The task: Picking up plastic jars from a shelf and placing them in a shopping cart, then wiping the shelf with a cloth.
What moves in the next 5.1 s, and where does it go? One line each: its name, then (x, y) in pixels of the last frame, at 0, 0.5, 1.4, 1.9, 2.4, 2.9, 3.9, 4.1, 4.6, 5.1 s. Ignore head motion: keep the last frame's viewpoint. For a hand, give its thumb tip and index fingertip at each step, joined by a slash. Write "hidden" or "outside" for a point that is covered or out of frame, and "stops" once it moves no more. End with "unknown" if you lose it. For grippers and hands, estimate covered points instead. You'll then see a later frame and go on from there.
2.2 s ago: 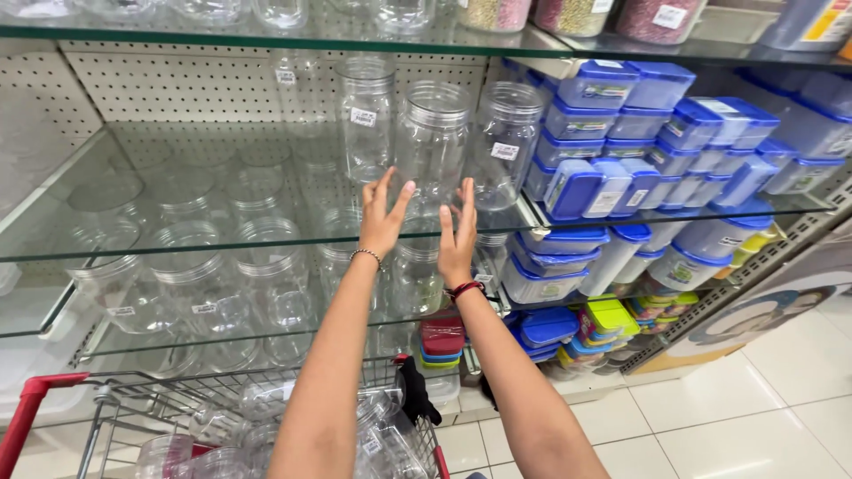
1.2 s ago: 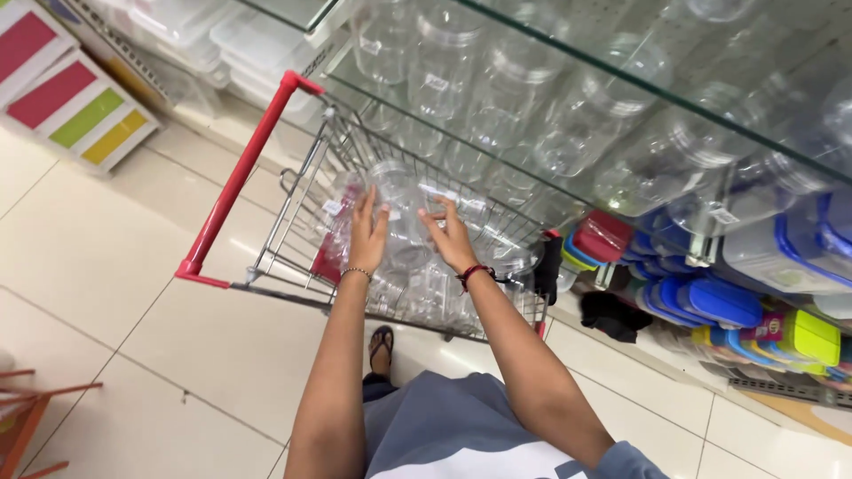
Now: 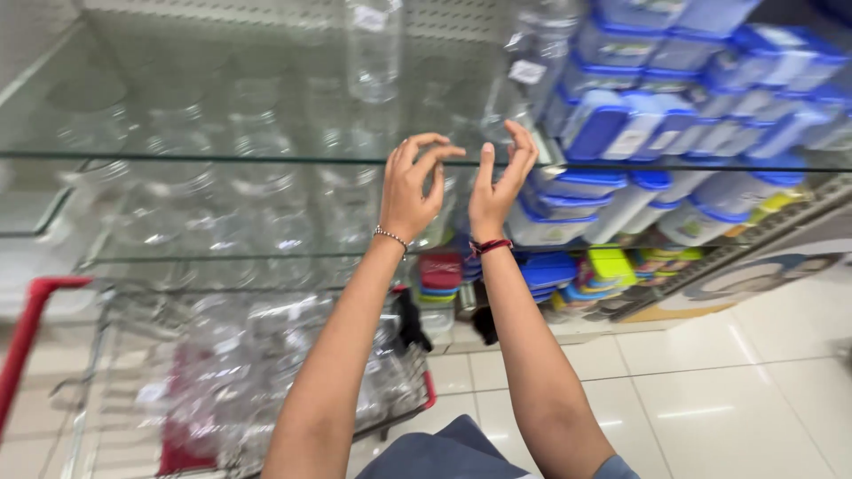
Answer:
clear plastic jar: (528, 69) (513, 67) (256, 258) (235, 330) (277, 324) (256, 335) (191, 443) (215, 425) (208, 430) (226, 436)
left hand: (437, 171)/(457, 152) (514, 115)/(467, 84) (274, 285)/(214, 274) (194, 343)/(179, 346) (274, 339)/(205, 294) (232, 323)/(183, 301) outside/(144, 436) (204, 473)/(153, 419) outside/(163, 460) outside/(171, 456)
right hand: (486, 144)/(501, 126) (523, 130)/(545, 108) (293, 273)/(292, 239) (251, 303)/(246, 293) (287, 286)/(295, 310) (227, 290)/(255, 292) (217, 459)/(162, 413) (247, 438)/(196, 388) (233, 455)/(194, 421) (238, 452)/(198, 420)

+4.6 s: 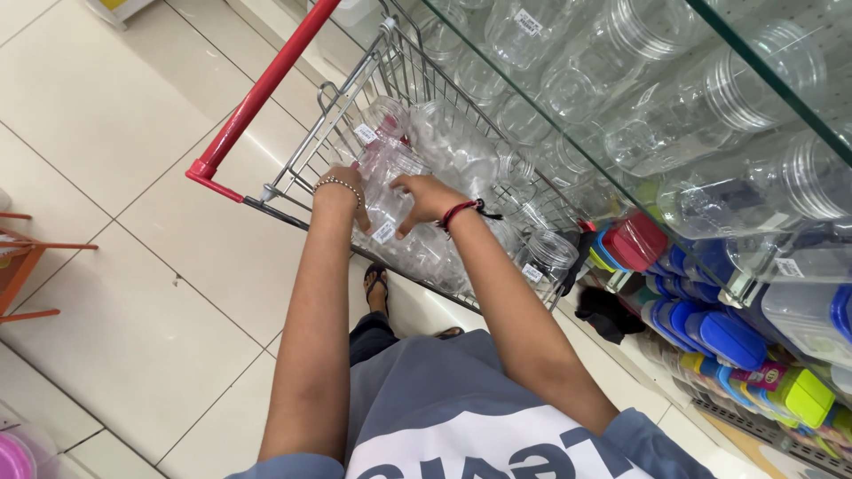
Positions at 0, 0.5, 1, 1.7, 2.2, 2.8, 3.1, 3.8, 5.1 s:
clear plastic jar: (386, 197) (388, 213) (419, 225) stops
clear plastic jar: outside outside outside outside outside outside (563, 94) (482, 159) hidden
left hand: (364, 234)/(352, 191) (372, 243)/(356, 192) (383, 154)/(375, 140) outside outside (770, 94)/outside (557, 107)/(495, 33) (492, 165)/(444, 101) outside
right hand: (403, 238)/(392, 184) (409, 239)/(394, 186) (430, 157)/(416, 126) outside outside (822, 117)/outside (569, 137)/(598, 86) (489, 224)/(507, 140) outside

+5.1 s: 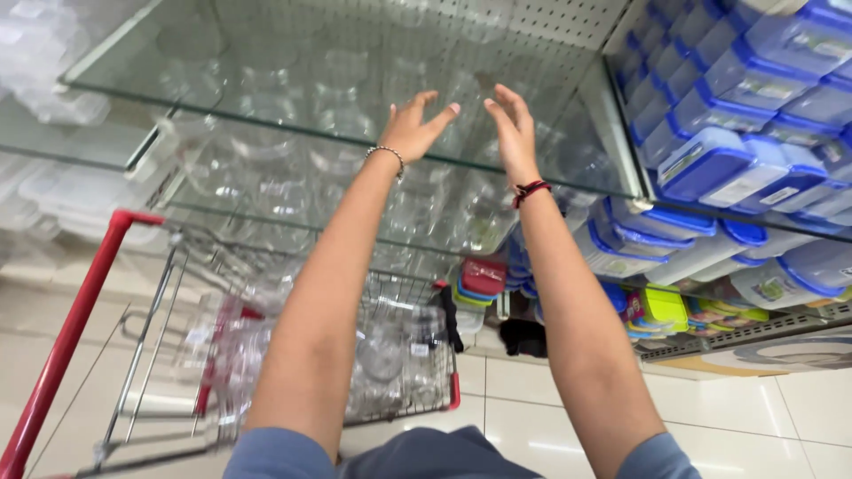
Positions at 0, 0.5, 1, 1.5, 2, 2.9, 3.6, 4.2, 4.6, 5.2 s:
clear plastic jar: (487, 16) (487, 16) (487, 16) outside (473, 198) (380, 312) (398, 306) hidden hidden hidden
left hand: (455, 106)/(437, 85) (463, 37)/(436, 34) (470, 10)/(444, 10) outside (479, 245)/(426, 164) (373, 304)/(364, 280) (367, 282)/(355, 257) (432, 104)/(430, 74) (429, 60)/(386, 31) outside
right hand: (494, 101)/(501, 81) (526, 55)/(531, 48) (533, 22)/(533, 20) outside (505, 242)/(488, 178) (395, 330)/(395, 277) (415, 270)/(413, 252) (471, 84)/(477, 62) (469, 37)/(468, 33) outside

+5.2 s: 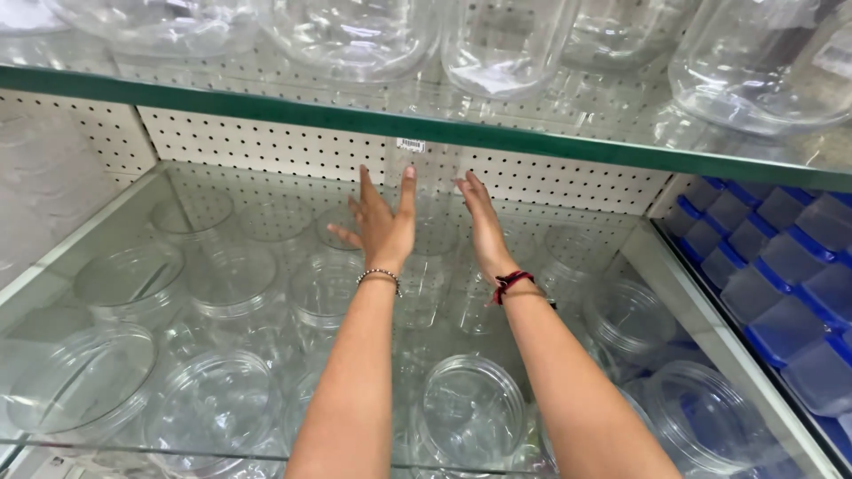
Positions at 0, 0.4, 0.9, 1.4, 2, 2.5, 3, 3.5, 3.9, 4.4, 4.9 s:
clear plastic jar: (423, 184) (437, 181) outside outside outside outside outside stops
left hand: (409, 173)/(354, 173) (423, 171)/(397, 172) (398, 455)/(356, 338) outside outside outside outside outside outside outside outside
right hand: (468, 185)/(471, 170) (475, 188)/(477, 173) outside/(485, 339) outside outside outside outside outside outside outside outside

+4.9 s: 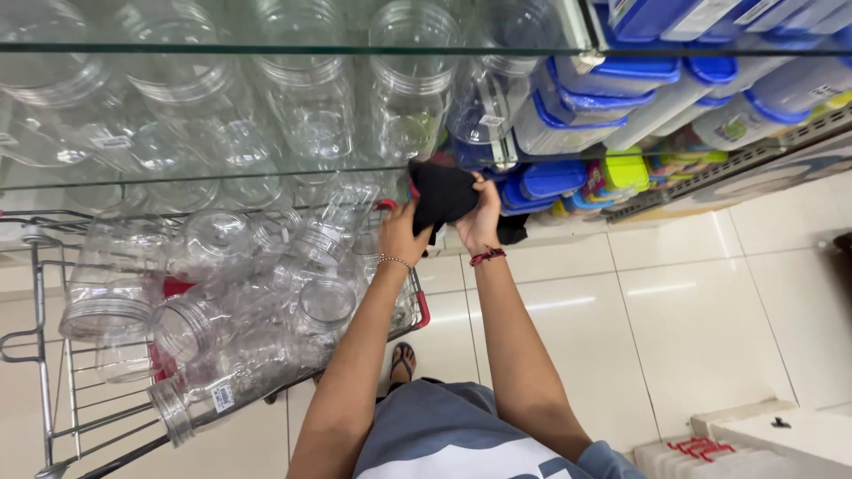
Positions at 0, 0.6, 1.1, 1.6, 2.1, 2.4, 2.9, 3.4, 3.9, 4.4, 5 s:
black cloth: (442, 194) (404, 96) outside outside outside outside (54, 9) outside outside outside outside
left hand: (432, 230)/(415, 199) (358, 83)/(368, 49) outside (240, 3)/outside outside outside outside outside outside outside outside
right hand: (477, 181)/(467, 173) (461, 81)/(458, 76) outside outside outside outside outside outside outside outside outside

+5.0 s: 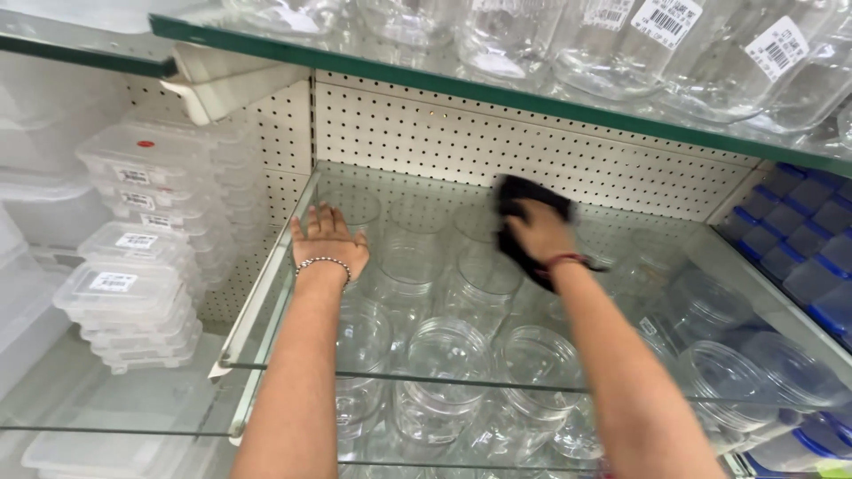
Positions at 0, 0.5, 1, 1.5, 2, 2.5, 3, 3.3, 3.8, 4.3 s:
black cloth: (532, 226) (612, 273) (345, 332) (491, 354) (590, 245) (496, 342) (426, 267) (359, 311) (649, 324) (465, 300)
left hand: (356, 233)/(330, 205) (395, 242)/(352, 206) (303, 321)/(277, 282) (312, 320)/(276, 280) (315, 323)/(282, 281) (311, 322)/(275, 281) (304, 317)/(268, 275) (294, 318)/(265, 276) (295, 311)/(263, 273) (302, 306)/(273, 267)
right hand: (509, 219)/(516, 200) (576, 260)/(607, 242) (323, 352)/(315, 308) (489, 351)/(493, 315) (601, 213)/(641, 183) (459, 401)/(450, 318) (368, 271)/(392, 244) (329, 336)/(322, 307) (604, 309)/(629, 291) (406, 302)/(418, 277)

